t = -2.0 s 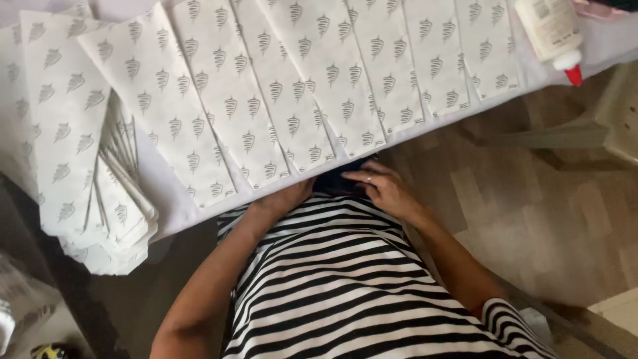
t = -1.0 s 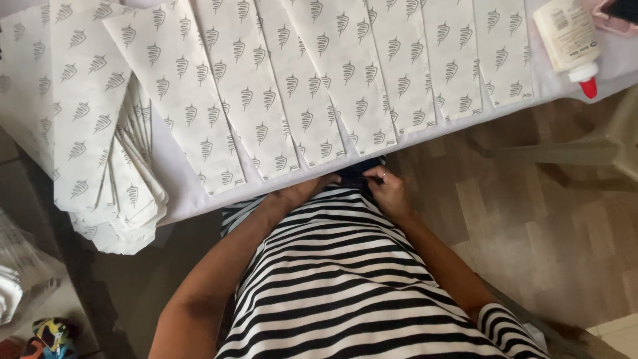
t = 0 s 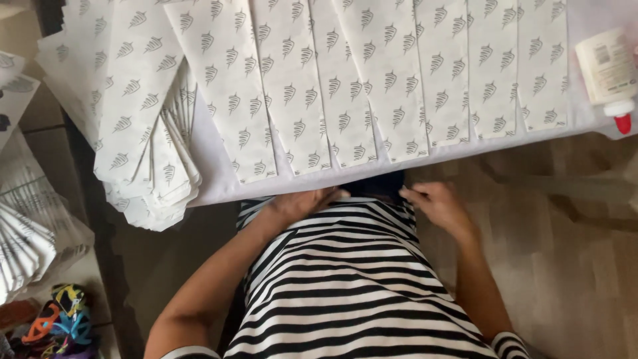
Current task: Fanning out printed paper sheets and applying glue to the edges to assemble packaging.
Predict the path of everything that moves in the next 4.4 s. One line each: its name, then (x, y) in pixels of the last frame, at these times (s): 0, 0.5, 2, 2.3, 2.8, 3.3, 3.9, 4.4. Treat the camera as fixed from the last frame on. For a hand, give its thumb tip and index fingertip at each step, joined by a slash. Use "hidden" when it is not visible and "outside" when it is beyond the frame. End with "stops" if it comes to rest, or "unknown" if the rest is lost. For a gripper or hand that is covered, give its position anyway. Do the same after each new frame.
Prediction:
bunch of printed paper sleeves: (379, 80) (375, 76) (339, 84) (355, 67) (318, 52) (303, 58) (330, 68) (350, 84)
left hand: (347, 222)/(329, 213) (267, 141)/(247, 96) (307, 81)/(296, 66) (290, 74)/(279, 59) (286, 71)/(277, 61) (298, 82)/(271, 52) (325, 96)/(303, 45) (267, 99)/(240, 62)
right hand: (408, 195)/(417, 204) (501, 109)/(528, 73) (331, 105)/(346, 58) (334, 79)/(367, 35) (353, 60)/(354, 53) (353, 76)/(345, 45) (370, 112)/(406, 79) (444, 76)/(454, 65)

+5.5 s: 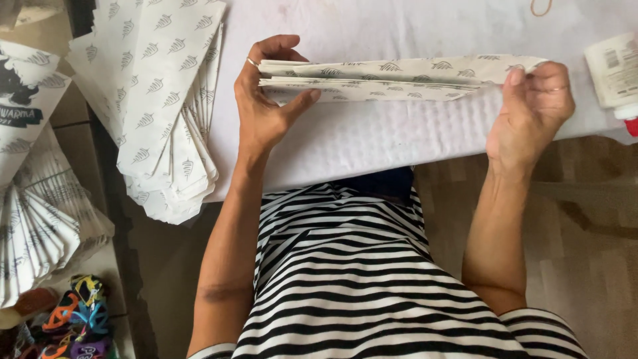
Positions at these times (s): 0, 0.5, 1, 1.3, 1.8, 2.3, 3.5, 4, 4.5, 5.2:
bunch of printed paper sleeves: (389, 80) (374, 81) (373, 81) (371, 83) (407, 200) (359, 289) hidden hidden hidden hidden
pile of printed paper sleeves: (159, 115) (159, 115) (159, 115) (159, 115) (159, 115) (159, 115) (159, 115) (156, 103) (176, 128) (190, 120)
printed paper sleeve: (164, 85) (164, 85) (164, 85) (164, 85) (164, 85) (164, 85) (164, 85) (183, 61) (329, 64) (390, 55)
printed paper sleeve: hidden hidden hidden hidden hidden hidden hidden hidden (221, 67) (287, 83)
left hand: (319, 90)/(296, 43) (323, 93)/(299, 38) (320, 84)/(302, 42) (320, 87)/(305, 55) (478, 257)/(467, 159) outside/(497, 346) (176, 50)/(160, 38) (154, 115)/(128, 83) (282, 104)/(212, 73) (345, 115)/(345, 107)
right hand: (512, 72)/(528, 78) (545, 84)/(507, 45) (470, 99)/(490, 57) (466, 94)/(478, 85) (513, 221)/(519, 225) (502, 315)/(503, 308) unknown

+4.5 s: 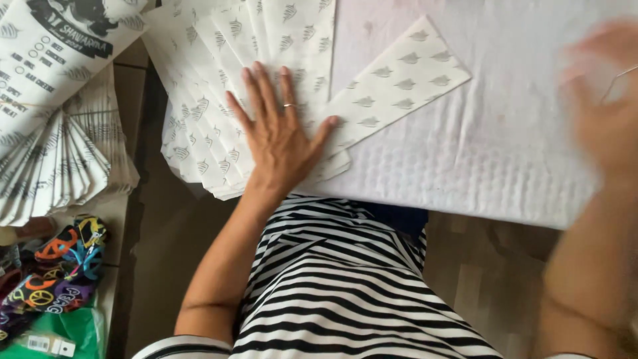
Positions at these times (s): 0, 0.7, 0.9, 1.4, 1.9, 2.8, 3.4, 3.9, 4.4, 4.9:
pile of printed paper sleeves: (229, 105) (247, 99) stops
printed paper sleeve: (389, 90) (457, 103) (453, 110) (461, 125) (457, 127) (595, 134) (605, 150) stops
printed paper sleeve: (299, 65) (356, 99) (356, 99) (356, 99) (356, 99) (451, 109) (472, 126) (467, 129) (481, 115) (564, 133)
left hand: (340, 115)/(283, 65) (404, 149)/(408, 142) (439, 204)/(442, 184) (447, 207)/(441, 200) (432, 197)/(439, 192) (421, 161)/(462, 143) (444, 208)/(442, 197) (442, 195)/(441, 191) (440, 196)/(459, 172) (518, 201)/(540, 181)
right hand: (575, 64)/(570, 53) (460, 174)/(463, 170) (447, 194)/(453, 180) (454, 204)/(457, 200) (461, 201)/(467, 196) (563, 197)/(563, 181) (445, 205)/(452, 196) (450, 194)/(462, 196) (529, 194)/(528, 186) (591, 206)/(593, 196)

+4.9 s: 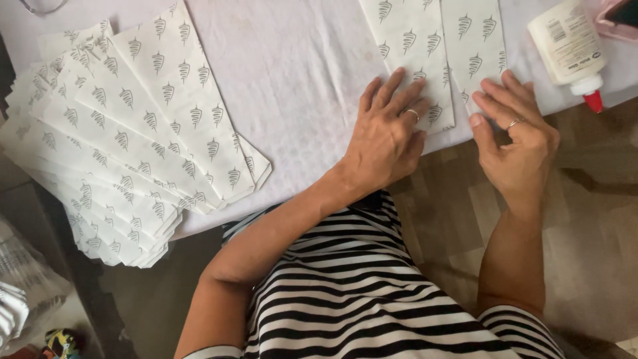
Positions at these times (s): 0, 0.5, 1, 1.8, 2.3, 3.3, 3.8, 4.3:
printed paper sleeve: (411, 50) (403, 62) stops
printed paper sleeve: (184, 105) (184, 105) (269, 93) (281, 103) (291, 97) (366, 71) stops
printed paper sleeve: hidden hidden (148, 131) (148, 131) (148, 131) (148, 131) (258, 98) (260, 107)
left hand: (418, 134)/(426, 104) (383, 132)/(390, 100) (301, 140)/(291, 131) (313, 182)/(308, 179) (305, 179)/(311, 153) (278, 150)/(290, 116) (328, 142)/(321, 117) (337, 175)/(325, 159)
right hand: (478, 109)/(476, 97) (473, 114)/(480, 97) (364, 149)/(360, 135) (316, 178)/(322, 175) (339, 168)/(331, 162) (410, 137)/(410, 127) (370, 153)/(368, 138) (334, 171)/(328, 156)

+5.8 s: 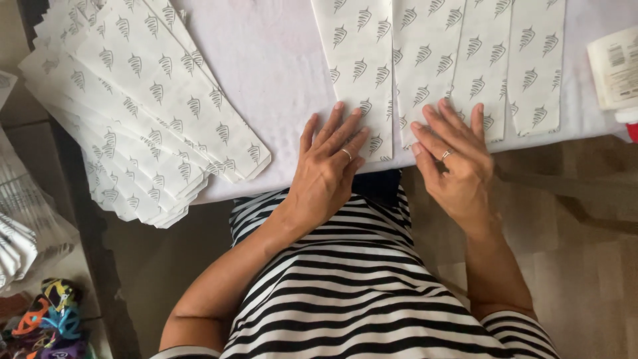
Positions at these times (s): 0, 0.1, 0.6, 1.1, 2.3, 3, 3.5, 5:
printed paper sleeve: (179, 90) (179, 90) (179, 90) (179, 90) (291, 83) (290, 89) (295, 94) (306, 90)
left hand: (361, 157)/(368, 130) (362, 157)/(372, 130) (366, 149)/(378, 125) (368, 149)/(379, 127) (334, 145)/(315, 119) (278, 157)/(263, 140) (300, 170)/(297, 157) (308, 165)/(326, 146)
right hand: (414, 143)/(414, 123) (416, 143)/(413, 125) (421, 143)/(414, 127) (463, 133)/(464, 114) (366, 153)/(367, 138) (310, 182)/(311, 148) (348, 155)/(343, 129) (361, 157)/(357, 140)

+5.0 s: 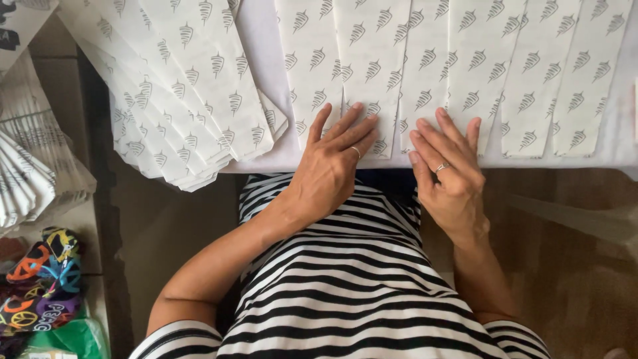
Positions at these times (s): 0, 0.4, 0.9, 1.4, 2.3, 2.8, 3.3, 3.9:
pile of printed paper sleeves: (174, 90) (174, 90) (174, 90) (174, 90) (174, 90) (159, 87) (154, 79) (146, 96)
printed paper sleeve: (221, 72) (221, 72) (221, 72) (221, 72) (221, 72) (178, 70) (174, 64) (259, 67)
left hand: (354, 149)/(376, 134) (339, 147)/(358, 132) (327, 144)/(325, 121) (319, 163)/(316, 145) (290, 150)/(308, 145) (226, 121)/(211, 116) (193, 119)/(159, 82) (286, 116)/(255, 75)
right hand: (411, 150)/(411, 132) (396, 149)/(397, 132) (361, 153)/(365, 132) (323, 165)/(329, 144) (330, 150)/(330, 147) (334, 148)/(324, 146) (318, 153)/(315, 139) (317, 154)/(314, 138)

